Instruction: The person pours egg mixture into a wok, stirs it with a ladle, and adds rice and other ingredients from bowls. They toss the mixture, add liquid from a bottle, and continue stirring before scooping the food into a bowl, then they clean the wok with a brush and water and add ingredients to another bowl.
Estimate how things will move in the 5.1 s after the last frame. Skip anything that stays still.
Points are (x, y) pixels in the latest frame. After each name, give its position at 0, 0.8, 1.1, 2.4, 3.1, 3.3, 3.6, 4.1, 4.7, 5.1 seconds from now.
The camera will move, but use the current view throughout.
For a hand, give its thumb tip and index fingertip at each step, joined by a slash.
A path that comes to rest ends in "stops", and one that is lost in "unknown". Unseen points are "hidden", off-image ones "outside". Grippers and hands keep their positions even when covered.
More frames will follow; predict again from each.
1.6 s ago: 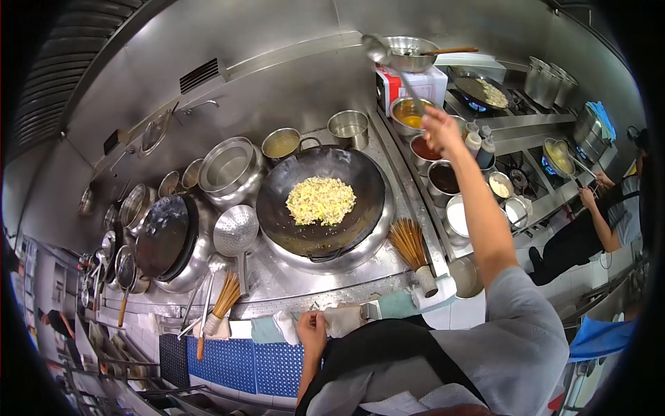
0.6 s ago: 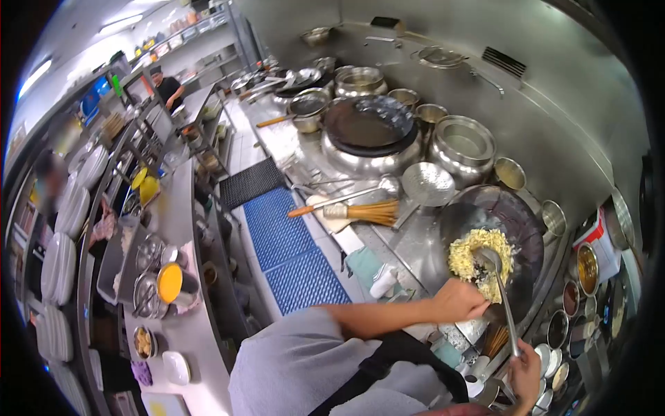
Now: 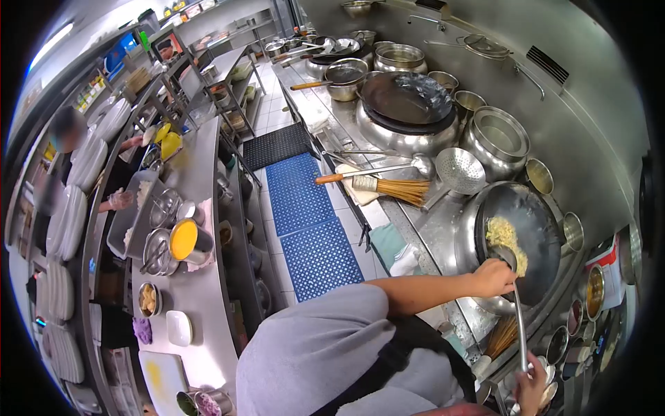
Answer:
black wok: (519, 243) (516, 242) (518, 241) (524, 244) (518, 259) (532, 246) (525, 255) (529, 247) stops
long steel ladle: (517, 302) (536, 294) (523, 307) (526, 287) (537, 294) (528, 305) (552, 286) (524, 277) (534, 267) (528, 307)
small white cloth: (405, 262) (405, 262) (405, 262) (405, 262) (405, 262) (405, 262) (405, 262) (422, 262) (445, 261) (486, 273)
egg fried rice: (506, 243) (511, 244) (510, 240) (520, 241) (532, 250) (526, 252) (532, 248) (527, 249) (528, 246) (544, 265)
left hand: (506, 291)/(499, 285) (500, 289)/(490, 285) (498, 286)/(492, 282) (503, 291)/(494, 286) (483, 316)/(471, 313) (511, 289)/(499, 288) (495, 300)/(483, 297) (437, 261)/(434, 236) (449, 256)/(455, 260) (493, 269)/(493, 268)
right hand: (521, 375)/(531, 354) (525, 377)/(534, 359) (517, 372)/(525, 363) (517, 345)/(525, 331) (525, 367)/(537, 347) (521, 371)/(530, 351) (517, 353)/(532, 338) (511, 315)/(515, 306) (515, 307)/(525, 297) (510, 366)/(523, 344)

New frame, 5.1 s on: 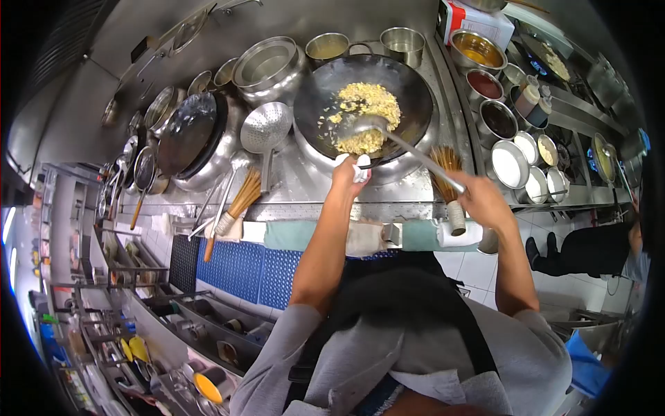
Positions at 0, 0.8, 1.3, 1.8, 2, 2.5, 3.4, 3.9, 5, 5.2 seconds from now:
black wok: (363, 109) (307, 310) (276, 412) (323, 404) (321, 412) outside (339, 399) (344, 404) (335, 370) (323, 390)
long steel ladle: (410, 150) (343, 166) (283, 340) (343, 370) (341, 373) outside outside outside (338, 351) (320, 347)
small white cloth: (354, 167) (370, 352) (343, 389) (364, 397) (363, 403) (357, 407) (384, 387) (383, 386) (366, 367) (363, 383)
egg fried rice: (366, 114) (254, 244) (253, 373) (321, 374) (319, 378) outside outside stops
left hand: (356, 158)/(357, 156) (352, 343)/(351, 330) (336, 389)/(325, 388) (360, 396)/(356, 394) (361, 403)/(356, 400) (355, 407)/(350, 403) (382, 388)/(379, 384) (378, 386)/(375, 382) (357, 370)/(359, 367) (358, 383)/(358, 379)
right hand: (463, 203)/(450, 175) (428, 226)/(413, 217) (348, 328)/(322, 322) (389, 358)/(380, 357) (382, 365)/(370, 360) outside (318, 415)/outside (334, 414)/outside (363, 336)/(368, 336) (356, 336)/(356, 336)

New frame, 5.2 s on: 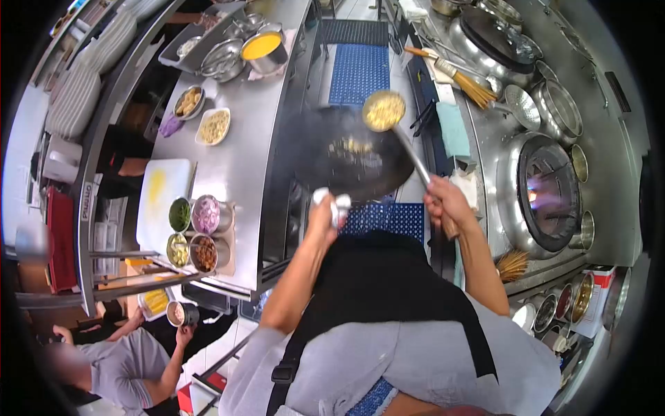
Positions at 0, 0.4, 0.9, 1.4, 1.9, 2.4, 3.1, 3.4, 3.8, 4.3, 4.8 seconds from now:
black wok: (348, 154) (348, 142) (350, 181) (346, 159) (346, 163) (342, 159) (335, 117) (428, 106) (523, 157) (544, 187) (544, 191)
long steel ladle: (409, 149) (363, 168) (244, 132) (221, 137) (218, 138) (210, 138) (297, 48) (478, 177) (584, 192) (588, 168) (596, 161)
small white cloth: (331, 205) (339, 196) (326, 227) (309, 220) (306, 220) (304, 220) (297, 185) (386, 164) (491, 166) (525, 178) (503, 160)
left hand: (334, 198)/(338, 198) (342, 193)/(344, 195) (328, 225)/(328, 223) (309, 217)/(312, 213) (306, 219)/(310, 216) (304, 218)/(308, 214) (298, 183)/(300, 178) (389, 163)/(391, 155) (500, 168)/(500, 168) (531, 178)/(529, 183) (512, 153)/(506, 157)
right hand: (429, 184)/(424, 185) (388, 201)/(379, 196) (271, 156)/(264, 145) (247, 162)/(243, 146) (250, 165)/(244, 144) (251, 164)/(239, 142) (345, 147)/(347, 124) (454, 239)/(455, 251) (552, 221)/(548, 229) (585, 177)/(585, 178) (593, 174)/(593, 175)

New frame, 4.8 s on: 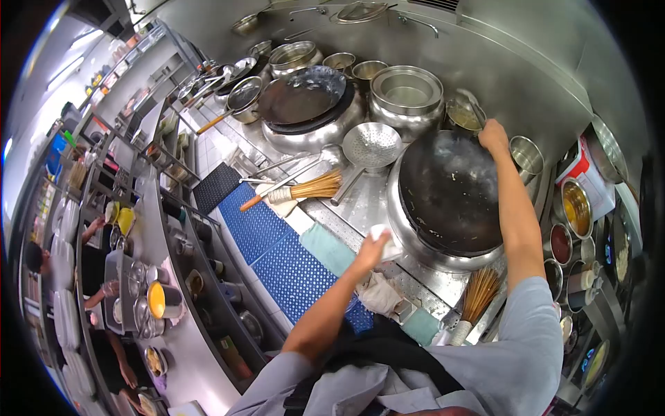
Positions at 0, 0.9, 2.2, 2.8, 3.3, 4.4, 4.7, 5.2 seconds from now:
long steel ladle: (476, 112) (452, 138) (458, 162) (459, 222) (427, 219) (421, 210) (419, 205) (412, 209)
small white cloth: (386, 242) (345, 258) (343, 263) stops
bamboo wok brush: (474, 304) (474, 304) (474, 304) (474, 304) (494, 209) (485, 188) (480, 189) (483, 166)
left hand: (387, 231)/(387, 233) (349, 254)/(345, 249) (334, 283)/(334, 272) (453, 239)/(458, 247) (386, 238)/(393, 227) (382, 233)/(380, 242) (394, 241)/(396, 239) (380, 258)/(376, 251)
right hand: (484, 131)/(486, 128) (480, 167)/(475, 169) (478, 183)/(474, 185) (451, 331)/(477, 321) (498, 245)/(508, 230) (497, 206)/(502, 196) (496, 210)/(501, 202) (496, 211)/(506, 193)

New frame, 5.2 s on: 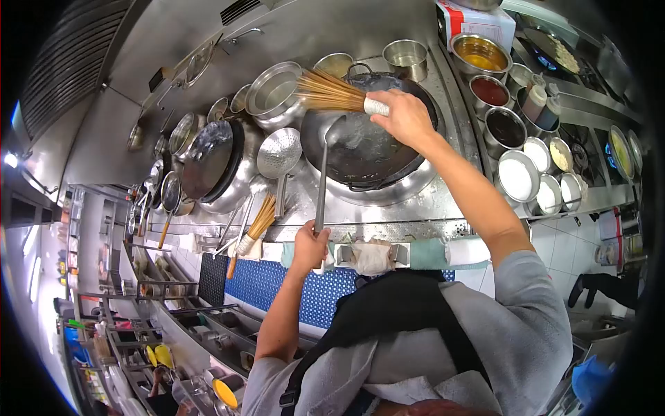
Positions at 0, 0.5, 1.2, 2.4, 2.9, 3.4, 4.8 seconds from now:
long steel ladle: (323, 175) (297, 183) (305, 177) (303, 168) (312, 187) (384, 220) hidden
bamboo wok brush: (343, 97) (351, 151) (304, 136) (261, 139) (344, 113) (393, 124) hidden
left hand: (329, 230)/(325, 228) (283, 258)/(279, 255) (293, 256)/(292, 255) (310, 244)/(307, 235) (298, 255)/(313, 239) (349, 275)/(349, 260) unknown
right hand: (377, 118)/(373, 98) (389, 134)/(380, 113) (373, 138)/(372, 113) (350, 137)/(340, 113) (371, 122)/(371, 103) (389, 115)/(389, 108) unknown

